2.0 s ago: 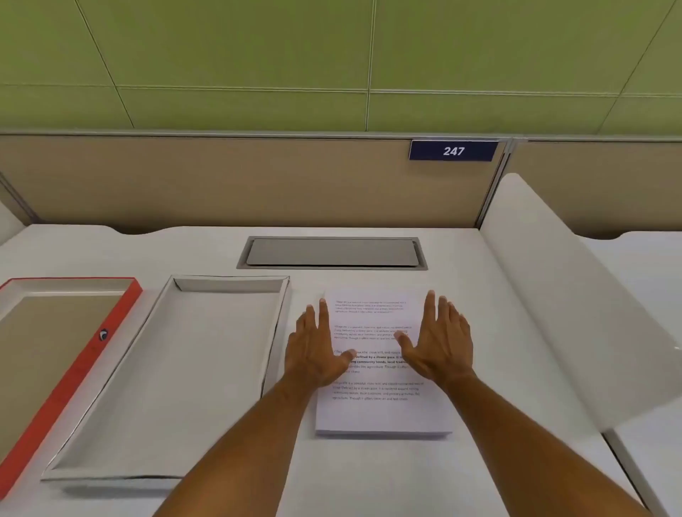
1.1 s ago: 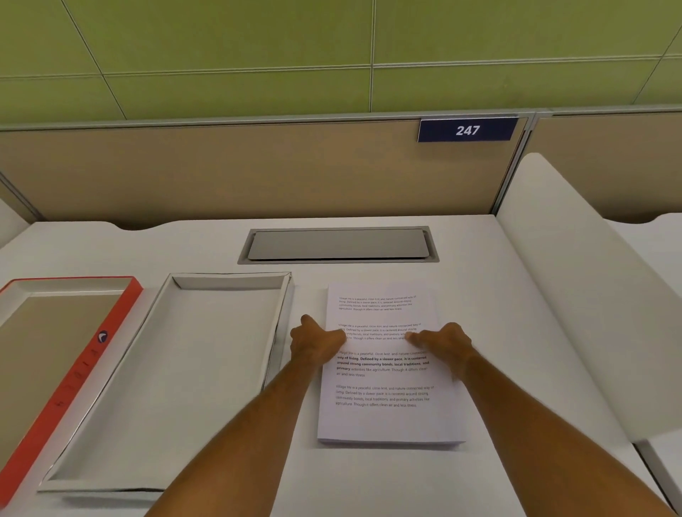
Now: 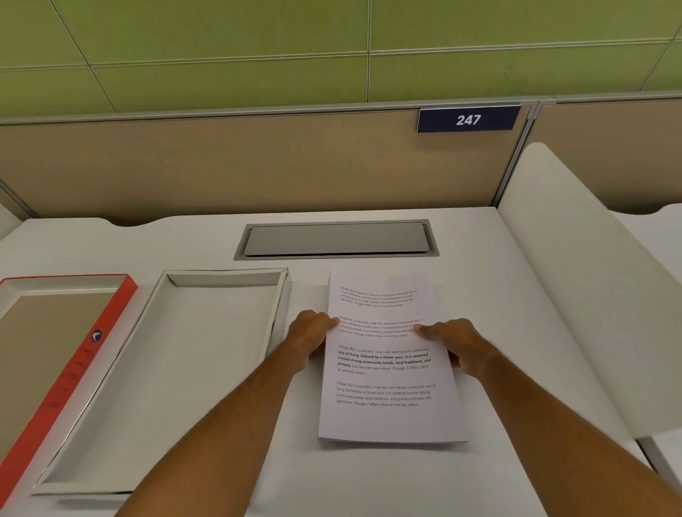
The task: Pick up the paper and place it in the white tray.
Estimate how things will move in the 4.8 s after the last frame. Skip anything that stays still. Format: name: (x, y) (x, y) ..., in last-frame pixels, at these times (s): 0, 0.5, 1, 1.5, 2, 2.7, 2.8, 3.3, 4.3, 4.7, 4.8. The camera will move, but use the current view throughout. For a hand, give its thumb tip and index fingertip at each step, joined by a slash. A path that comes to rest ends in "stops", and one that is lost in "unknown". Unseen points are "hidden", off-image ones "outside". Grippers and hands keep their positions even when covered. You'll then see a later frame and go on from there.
stack of printed paper: (387, 350) (386, 351) (388, 291) (387, 299) (386, 299) (384, 300) (370, 296) (247, 304) (199, 363) stops
left hand: (334, 320)/(331, 328) (336, 330)/(334, 329) (325, 290)/(317, 278) (320, 287)/(311, 274) (320, 289)/(311, 275) (313, 296)/(305, 283) (298, 290)/(290, 279) (165, 288)/(164, 284) (156, 332)/(136, 331) (153, 332)/(152, 330) (151, 332)/(152, 331)
right hand: (413, 329)/(420, 331) (426, 330)/(429, 332) (445, 289)/(448, 282) (447, 292)/(450, 281) (447, 290)/(451, 279) (442, 289)/(444, 281) (433, 279)/(435, 274) (294, 275)/(298, 276) (237, 332)/(249, 331) (244, 337)/(250, 333) (244, 339)/(251, 336)

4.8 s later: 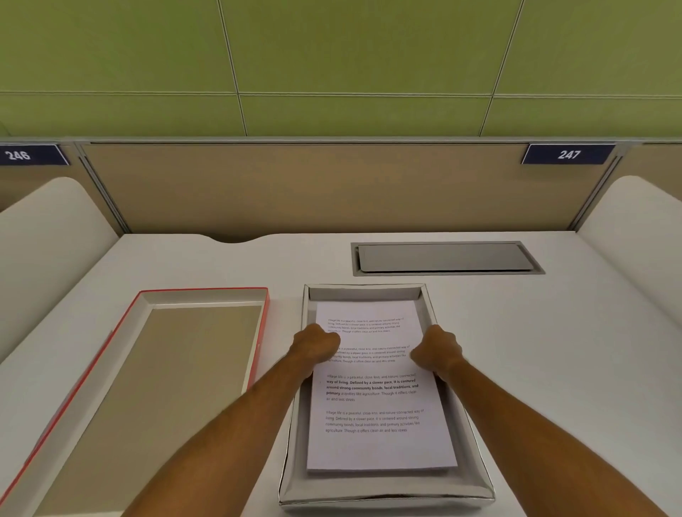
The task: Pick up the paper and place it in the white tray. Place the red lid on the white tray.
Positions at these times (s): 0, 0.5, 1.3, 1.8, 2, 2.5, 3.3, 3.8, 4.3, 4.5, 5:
red box lid: (163, 390) (163, 390) (163, 390) (163, 390) (163, 390) (163, 390) (163, 390) (163, 390) (163, 390) (168, 390) (162, 348)
left hand: (331, 341)/(327, 340) (357, 413)/(327, 358) (343, 459)/(326, 378) (361, 370)/(336, 365) (311, 330)/(326, 360) (307, 326)/(326, 369) (325, 383)/(279, 328) (263, 407)/(233, 355) (248, 402)/(249, 390) (235, 399)/(238, 400) (155, 292)/(153, 288)
right hand: (414, 349)/(421, 346) (395, 427)/(410, 359) (415, 466)/(409, 374) (395, 379)/(400, 368) (411, 340)/(403, 356) (422, 331)/(411, 349) (345, 389)/(358, 309) (262, 408)/(306, 332) (268, 399)/(312, 335) (273, 393)/(314, 330) (269, 355)/(302, 316)

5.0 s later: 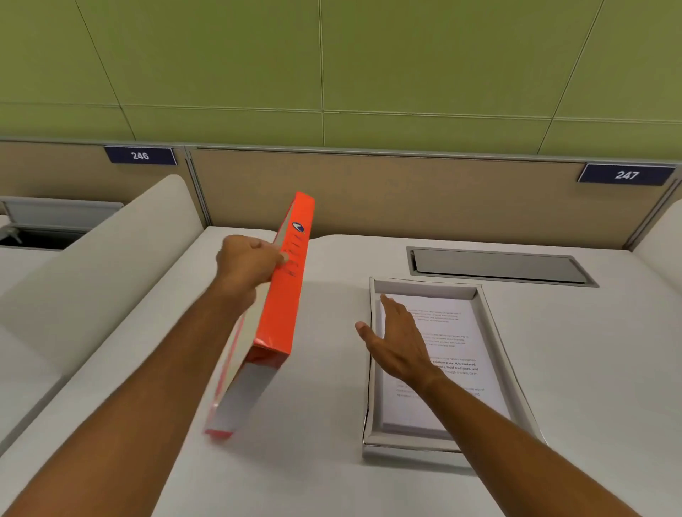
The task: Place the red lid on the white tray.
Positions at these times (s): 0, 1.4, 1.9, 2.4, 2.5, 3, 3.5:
red box lid: (261, 314) (429, 327) (437, 333) (433, 342) (433, 343) (435, 355) (433, 359)
left hand: (284, 259)/(283, 255) (355, 308)/(358, 312) (371, 320)/(368, 324) (373, 332)/(364, 331) (374, 336)/(365, 336) (375, 343)/(369, 348) (370, 336)/(364, 336)
right hand: (359, 322)/(382, 296) (521, 332)/(503, 338) (529, 332)/(513, 336) (519, 338)/(510, 342) (518, 340)/(510, 344) (513, 347)/(509, 353) (504, 343)/(507, 347)

